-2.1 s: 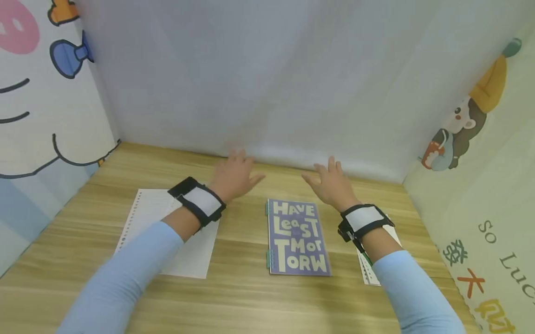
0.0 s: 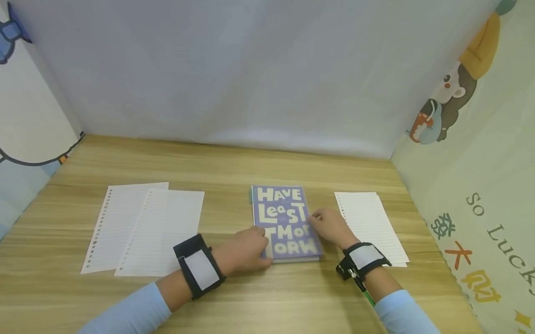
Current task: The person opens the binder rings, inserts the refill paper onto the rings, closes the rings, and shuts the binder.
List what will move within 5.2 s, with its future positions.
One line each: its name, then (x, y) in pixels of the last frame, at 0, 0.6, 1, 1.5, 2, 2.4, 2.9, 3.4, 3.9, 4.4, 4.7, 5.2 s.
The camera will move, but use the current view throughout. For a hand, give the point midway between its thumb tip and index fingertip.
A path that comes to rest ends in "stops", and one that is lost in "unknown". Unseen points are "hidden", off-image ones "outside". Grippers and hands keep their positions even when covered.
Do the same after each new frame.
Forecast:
purple loose-leaf ring binder: (285, 223) (286, 222) (286, 223) (285, 221) (273, 223) (261, 223) (263, 222) (265, 223) (280, 222) (289, 245) (296, 245) (288, 248)
left hand: (262, 253) (262, 248) (265, 246) (264, 232) (246, 195) (228, 198) (233, 196) (242, 193) (263, 190) (263, 212) (280, 209) (251, 214)
right hand: (305, 215) (306, 211) (304, 209) (299, 198) (261, 200) (248, 211) (250, 209) (280, 201) (297, 196) (308, 232) stops

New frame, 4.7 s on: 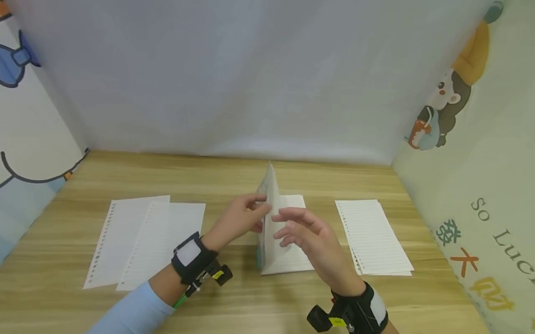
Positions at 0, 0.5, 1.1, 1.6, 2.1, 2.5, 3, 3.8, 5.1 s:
purple loose-leaf ring binder: (276, 232) (265, 232) (258, 231) (256, 232) (256, 233) (256, 230) (256, 230) (261, 233) (264, 239)
left hand: (266, 199) (239, 203) (216, 210) (208, 216) (202, 222) (199, 222) (196, 222) (200, 231) (259, 199)
right hand: (279, 216) (285, 219) (279, 230) (259, 253) (261, 256) (265, 255) (269, 256) (272, 261) (262, 197)

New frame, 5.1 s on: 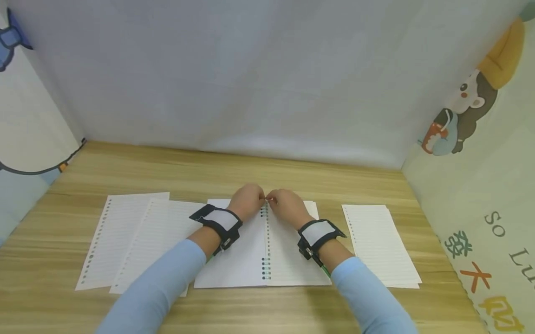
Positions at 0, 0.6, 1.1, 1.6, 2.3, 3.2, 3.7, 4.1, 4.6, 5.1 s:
right hand: (265, 198) (267, 199) (266, 202) (274, 206) (267, 202) stops

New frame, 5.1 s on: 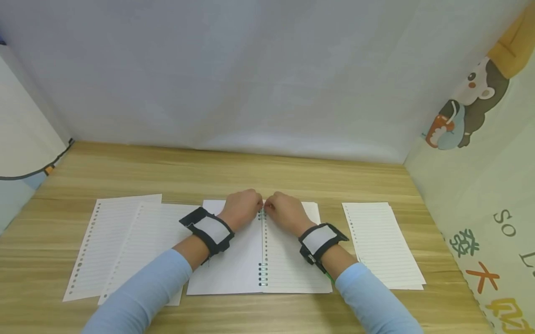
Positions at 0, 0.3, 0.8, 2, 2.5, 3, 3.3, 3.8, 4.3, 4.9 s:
left hand: (258, 204) (256, 206) (258, 208) (256, 212) (255, 213) (256, 214) (257, 214) (253, 214) (260, 250) (257, 257)
right hand: (263, 204) (264, 205) (263, 207) (263, 211) (265, 212) (262, 214) (263, 214) (265, 213) (266, 239) (264, 255)

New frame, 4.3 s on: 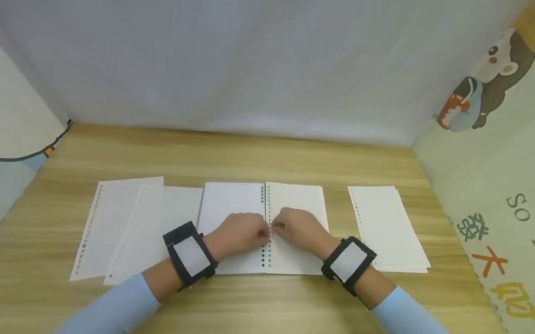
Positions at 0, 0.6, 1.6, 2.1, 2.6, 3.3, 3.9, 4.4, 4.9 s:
left hand: (264, 235) (260, 241) (258, 242) (257, 243) (258, 243) (259, 248) (259, 253) stops
right hand: (270, 224) (267, 240) (266, 242) (265, 242) (266, 243) (264, 247) (267, 253) (266, 254) (265, 260)

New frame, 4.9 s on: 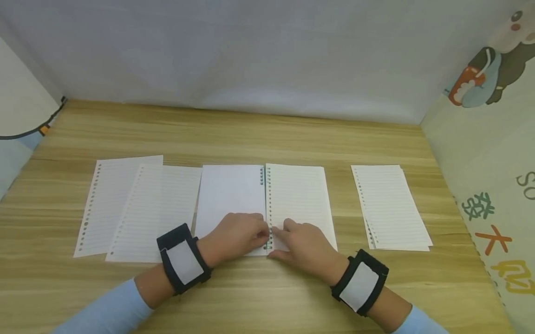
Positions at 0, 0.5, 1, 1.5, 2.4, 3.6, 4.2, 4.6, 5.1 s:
left hand: (263, 234) (267, 237) (263, 234) (262, 234) (259, 241) (255, 244) (256, 244) (261, 233) (318, 206)
right hand: (267, 240) (269, 243) (272, 235) (268, 234) (270, 241) (271, 244) (278, 244) (291, 235) (362, 206)

